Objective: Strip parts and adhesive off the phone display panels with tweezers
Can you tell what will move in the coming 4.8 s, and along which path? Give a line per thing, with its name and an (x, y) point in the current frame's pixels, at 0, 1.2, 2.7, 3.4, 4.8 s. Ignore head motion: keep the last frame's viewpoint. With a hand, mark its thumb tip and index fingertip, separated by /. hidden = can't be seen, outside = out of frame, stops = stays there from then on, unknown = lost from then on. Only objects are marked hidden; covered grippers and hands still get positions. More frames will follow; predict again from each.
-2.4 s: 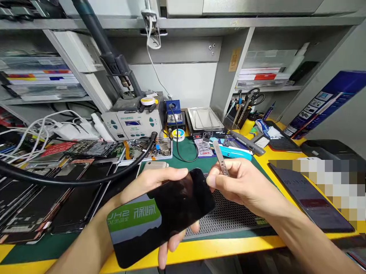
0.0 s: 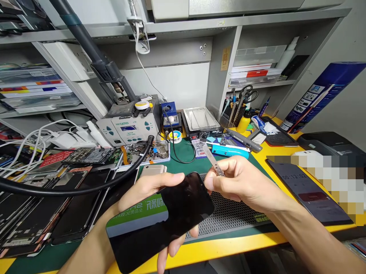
black phone display panel: (160, 221) (160, 221) (162, 215) (173, 207) (184, 183)
perforated metal tweezers: (217, 169) (220, 171) (220, 171) (224, 164) (236, 169)
left hand: (180, 177)/(198, 239) (178, 173)/(195, 231) (182, 181)/(205, 200) (190, 192)/(204, 200) (192, 186)/(187, 156)
right hand: (207, 186)/(213, 194) (205, 184)/(215, 194) (206, 187)/(210, 192) (211, 180)/(206, 172) (209, 174)/(209, 184)

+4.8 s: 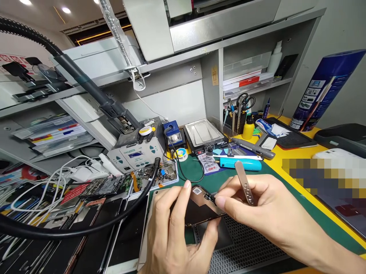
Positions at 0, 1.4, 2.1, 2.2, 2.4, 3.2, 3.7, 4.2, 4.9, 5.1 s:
black phone display panel: (193, 213) (202, 213) (204, 213) (204, 213) (204, 213) (204, 210) (206, 212) (207, 213) (216, 216) (232, 213)
perforated metal tweezers: (246, 190) (254, 260) (253, 267) (252, 266) (253, 266) (238, 205) (229, 189) (228, 189) (232, 179) (242, 170)
left hand: (203, 213)/(190, 184) (214, 219)/(187, 193) (213, 218)/(193, 195) (213, 216)/(195, 196) (213, 214)/(199, 197) (209, 211)/(197, 190) (211, 218)/(207, 190) (213, 222)/(206, 186) (226, 230)/(220, 181) (233, 226)/(237, 177)
right hand: (218, 199)/(221, 211) (225, 227)/(218, 233) (225, 227)/(217, 235) (225, 226)/(220, 238) (224, 226)/(221, 237) (215, 207)/(234, 222) (221, 209)/(239, 213) (217, 206)/(236, 208) (230, 198)/(243, 204) (237, 191)/(247, 202)

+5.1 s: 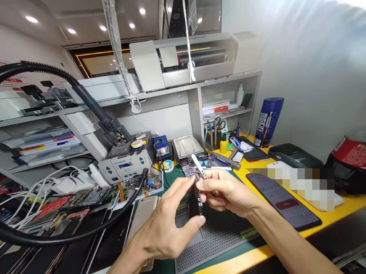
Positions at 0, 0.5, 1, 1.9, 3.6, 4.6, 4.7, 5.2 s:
black phone display panel: (195, 203) (198, 204) (200, 201) (206, 196) (203, 197) (205, 189) (204, 189) (198, 183)
perforated metal tweezers: (202, 173) (207, 174) (215, 175) (220, 161) (226, 197) (238, 182) (228, 186) (221, 194)
left hand: (198, 216)/(200, 179) (197, 218)/(203, 178) (193, 206)/(204, 185) (195, 195)/(201, 181) (197, 193)/(202, 179) (191, 200)/(199, 188) (190, 202)/(199, 189) (189, 203)/(197, 198)
right hand: (197, 186)/(204, 194) (195, 182)/(204, 190) (199, 178)/(223, 186) (220, 153)/(214, 166) (213, 190)/(207, 186) (232, 176)/(225, 165) (227, 186)/(221, 172) (216, 199)/(204, 181)

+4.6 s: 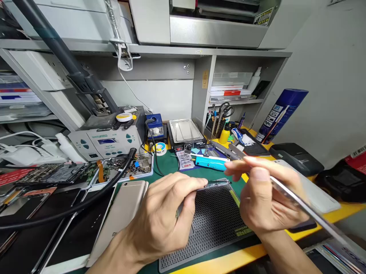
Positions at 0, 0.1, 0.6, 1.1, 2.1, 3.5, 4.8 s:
black phone display panel: (210, 185) (210, 185) (204, 177) (203, 177) (192, 174) (168, 210) (176, 205)
perforated metal tweezers: (286, 192) (262, 193) (250, 206) (246, 202) (246, 211) (211, 156) (211, 156)
left hand: (190, 196)/(205, 184) (188, 197)/(205, 186) (187, 199)/(202, 198) (187, 199)/(202, 196) (188, 199)/(199, 204) (170, 182)/(175, 167) (169, 190)/(168, 172)
right hand: (252, 175)/(249, 159) (243, 185)/(243, 168) (226, 201)/(220, 179) (223, 195)/(216, 178) (221, 204)/(218, 189) (187, 181)/(184, 180) (194, 187)/(183, 184)

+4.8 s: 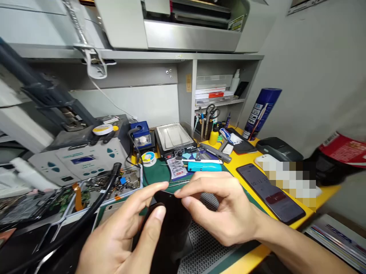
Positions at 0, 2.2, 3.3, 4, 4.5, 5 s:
black phone display panel: (170, 228) (164, 209) (164, 205) (164, 203) (166, 205) (169, 210)
left hand: (162, 210)/(159, 188) (169, 202)/(159, 175) (168, 208)/(158, 174) (167, 211)/(158, 177) (174, 208)/(162, 174) (177, 216)/(172, 176)
right hand: (189, 203)/(176, 202) (190, 195)/(183, 196) (187, 196)/(178, 191) (187, 195)/(176, 191) (182, 187)/(176, 192) (184, 190)/(194, 205)

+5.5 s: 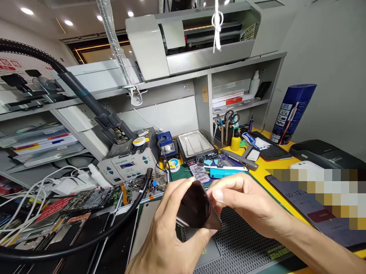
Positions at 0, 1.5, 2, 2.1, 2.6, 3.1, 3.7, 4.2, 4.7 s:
black phone display panel: (196, 207) (196, 202) (190, 200) (190, 199) (193, 205) (196, 205) (196, 207) (200, 206) (200, 204)
left hand: (203, 218)/(195, 182) (194, 210)/(196, 181) (188, 206)/(189, 180) (188, 205)/(187, 178) (191, 210)/(191, 179) (192, 213)/(195, 182) (193, 214)/(197, 183) (193, 214)/(197, 185) (194, 211)/(197, 186)
right hand: (212, 195)/(216, 214) (219, 203)/(214, 207) (215, 197)/(216, 199) (214, 193)/(214, 195) (212, 194)/(214, 203) (218, 201)/(217, 210) (221, 203)/(218, 209) (223, 209)/(222, 215) (222, 207)/(220, 211)

